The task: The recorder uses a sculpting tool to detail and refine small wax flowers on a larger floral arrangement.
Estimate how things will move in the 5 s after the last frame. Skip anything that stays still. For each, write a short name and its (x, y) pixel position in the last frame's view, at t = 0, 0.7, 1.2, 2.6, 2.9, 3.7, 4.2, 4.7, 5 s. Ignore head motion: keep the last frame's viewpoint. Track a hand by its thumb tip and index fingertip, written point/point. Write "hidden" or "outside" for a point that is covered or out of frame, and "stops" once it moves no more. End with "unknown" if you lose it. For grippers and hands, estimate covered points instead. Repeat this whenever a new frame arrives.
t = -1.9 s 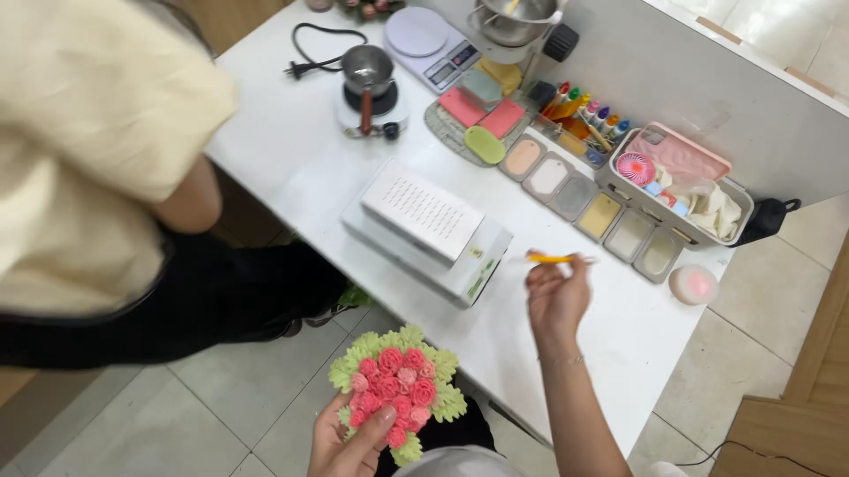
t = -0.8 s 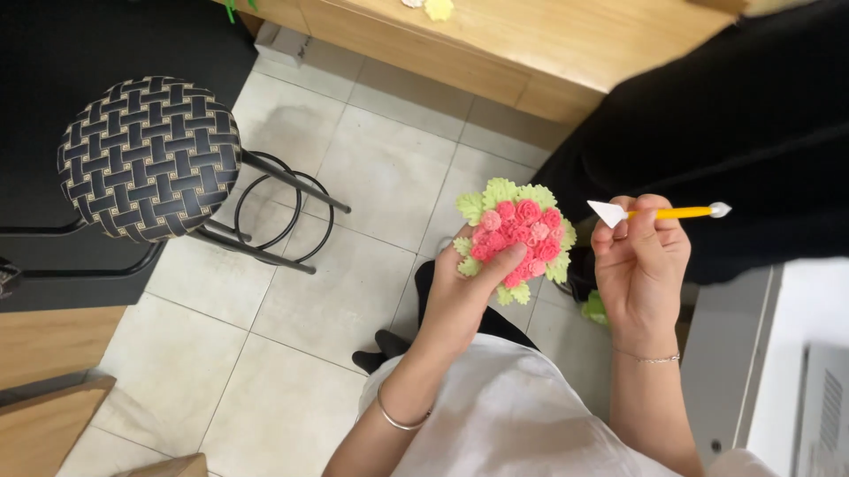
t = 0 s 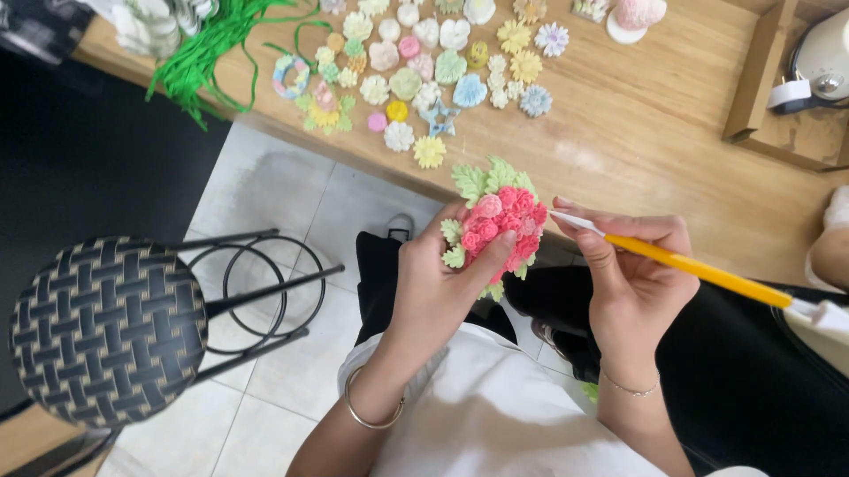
pink wax flower arrangement with green leaves: (499, 227) (525, 169) (540, 167) (557, 169) stops
yellow sculpting tool with white tips: (690, 266) (648, 279) (658, 279) (665, 286) (659, 286) (669, 288) (675, 285) (664, 285) (658, 280)
left hand: (508, 234)/(497, 209) (534, 194)/(520, 152) (548, 189)/(534, 154) (567, 192)/(558, 153) (565, 193)/(558, 158) stops
right hand: (584, 228)/(611, 225) (582, 193)/(597, 199) (597, 189)/(609, 194) (614, 187)/(618, 194) (611, 186)/(616, 192) (617, 191)/(627, 198) (616, 186)/(626, 197) (610, 184)/(617, 191) (609, 186)/(614, 191)

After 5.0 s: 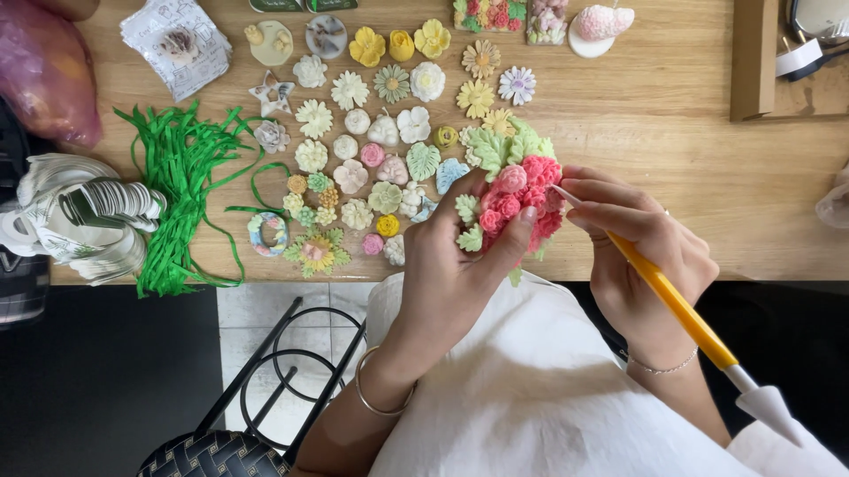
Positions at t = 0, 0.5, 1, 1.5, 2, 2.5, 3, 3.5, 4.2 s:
yellow sculpting tool with white tips: (667, 294) (700, 279) (678, 293) (688, 296) (658, 304) (726, 284) (699, 300) (680, 307) (667, 307)
right hand: (578, 196)/(586, 205) (594, 196)/(606, 204) (581, 199)/(591, 206) (591, 199)/(595, 206) (571, 200)/(582, 205) (602, 201)/(622, 204) (586, 201)/(600, 205) (585, 196)/(593, 205) (585, 198)/(588, 205)

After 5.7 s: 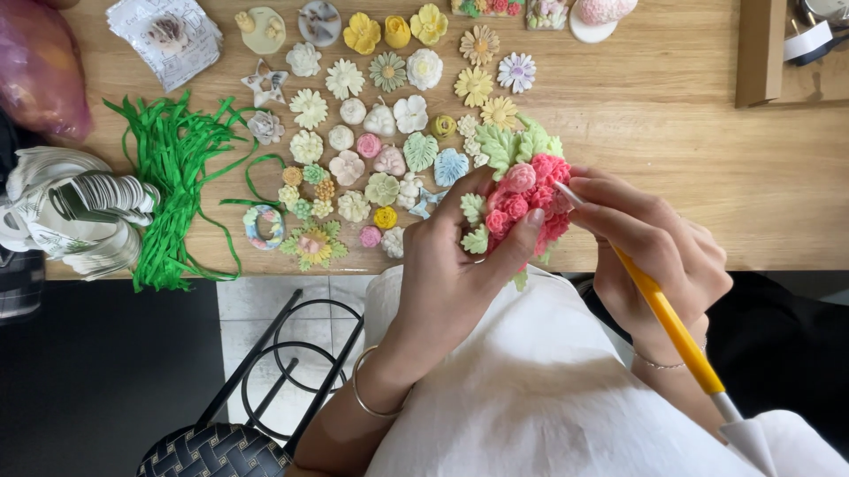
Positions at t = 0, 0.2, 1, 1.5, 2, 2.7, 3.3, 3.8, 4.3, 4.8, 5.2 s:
yellow sculpting tool with white tips: (663, 310) (665, 308) (674, 305) (690, 304) (676, 304) (673, 309) (774, 192) (751, 194) (745, 177) (739, 198) (702, 249)
left hand: (535, 219)/(513, 177) (535, 217)/(513, 176) (532, 217)/(511, 175) (533, 215)/(518, 181) (535, 219)/(516, 178) (530, 213)/(519, 178) (521, 214)/(521, 179) (528, 216)/(526, 179) (528, 216)/(523, 178) (529, 203)/(519, 161) (537, 209)/(524, 167)
right hand: (591, 195)/(586, 201) (590, 195)/(582, 200) (589, 193)/(587, 199) (600, 189)/(599, 204) (588, 195)/(591, 202) (586, 197)/(587, 205) (692, 159)/(712, 166) (656, 177)/(677, 179) (644, 173)/(662, 163) (622, 172)/(660, 168) (590, 175)/(619, 182)

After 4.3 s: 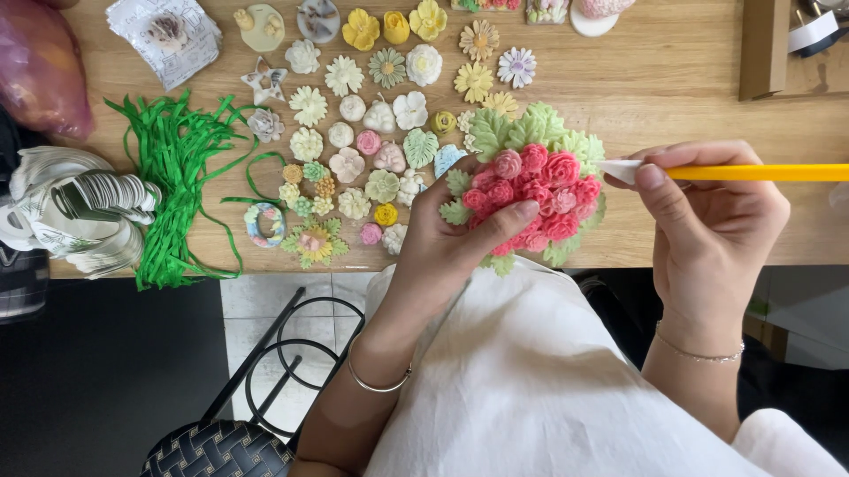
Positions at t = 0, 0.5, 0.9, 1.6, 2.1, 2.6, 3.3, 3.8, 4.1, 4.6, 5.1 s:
yellow sculpting tool with white tips: (747, 172) (741, 194) (703, 244) (686, 259) (676, 262) (670, 260) (659, 261) (637, 269) (673, 274) (659, 275) (646, 273)
left hand: (529, 211)/(524, 173) (530, 198)/(521, 156) (538, 204)/(525, 162) (541, 207)/(528, 164) (545, 206)/(529, 164) (545, 208)/(529, 166) (544, 205)/(531, 170) (541, 205)/(527, 175) (537, 204)/(522, 161) stops
right hand: (646, 168)/(664, 158) (624, 167)/(662, 163) (592, 170)/(621, 177) (602, 170)/(612, 179) (599, 172)/(602, 182) (598, 174)/(596, 179) (594, 174)/(591, 182) (580, 174)/(577, 185) (598, 178)/(607, 189) (594, 179)/(594, 185) (586, 174)/(588, 185)

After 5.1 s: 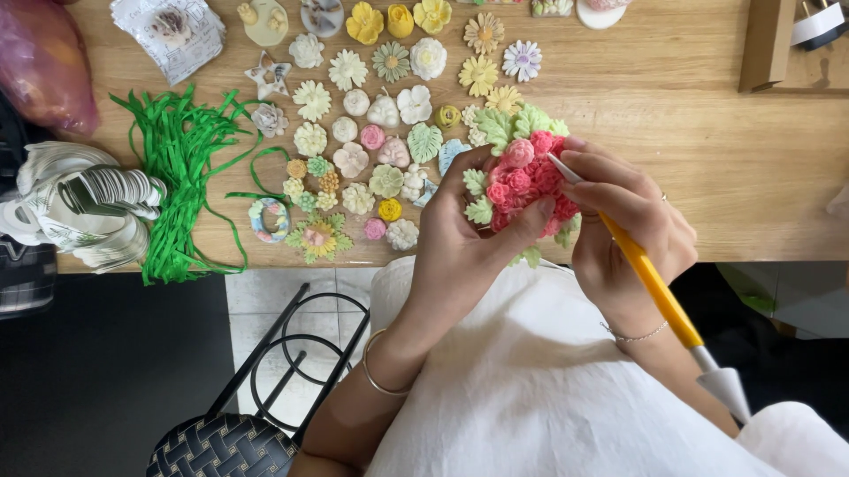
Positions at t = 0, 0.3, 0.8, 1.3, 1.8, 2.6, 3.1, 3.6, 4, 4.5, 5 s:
pink wax flower arrangement with green leaves: (525, 180) (526, 180) (525, 180) (526, 179) (528, 172) (510, 140) (522, 151) stops
yellow sculpting tool with white tips: (649, 274) (646, 276) (644, 276) (646, 271) (758, 163) (557, 289) (710, 183) (663, 198) (627, 218) (615, 224) (605, 226)
left hand: (542, 205)/(521, 156) (541, 206)/(520, 155) (543, 205)/(519, 155) (542, 204)/(519, 153) (543, 199)/(516, 150) (517, 164)/(483, 124) (537, 179)/(502, 131) (537, 180)/(499, 125) stops
right hand: (587, 172)/(589, 184) (584, 172)/(589, 185) (587, 172)/(587, 183) (592, 175)/(587, 181) (661, 136)/(696, 137) (514, 241)/(526, 235) (605, 154)/(627, 140) (568, 166)/(588, 162) (551, 173)/(573, 168) (545, 174)/(568, 165) (542, 173)/(561, 168)

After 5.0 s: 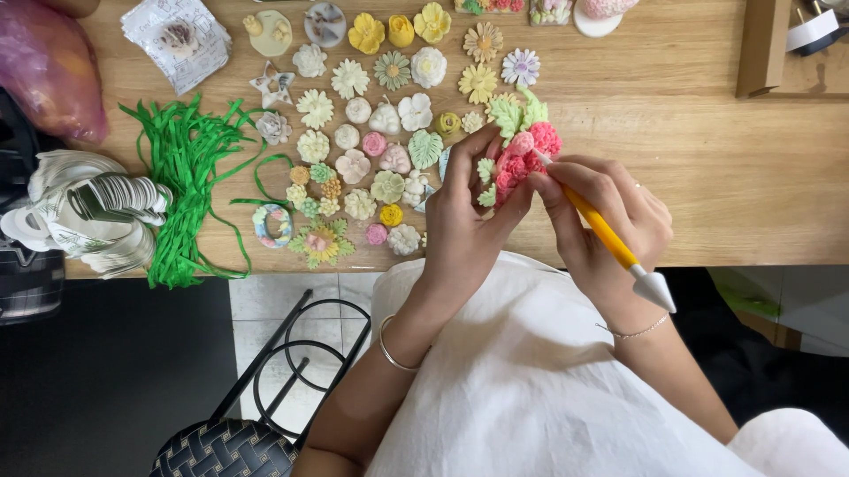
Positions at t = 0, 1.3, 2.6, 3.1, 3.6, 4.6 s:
pink wax flower arrangement with green leaves: (523, 154) (530, 159) (522, 133) (530, 110) (550, 123) (502, 107)
yellow sculpting tool with white tips: (600, 227) (749, 191) (615, 258) (655, 218) (710, 138) (661, 262)
left hand: (531, 184)/(494, 128) (514, 176)/(498, 136) (433, 134)/(492, 107) (412, 144)/(474, 95) (403, 133)/(512, 111) (525, 152)/(500, 101)
right hand: (537, 175)/(556, 170) (652, 158)/(676, 152) (535, 200)/(556, 193) (606, 162)/(623, 145) (647, 98)/(656, 84) (579, 188)/(600, 205)

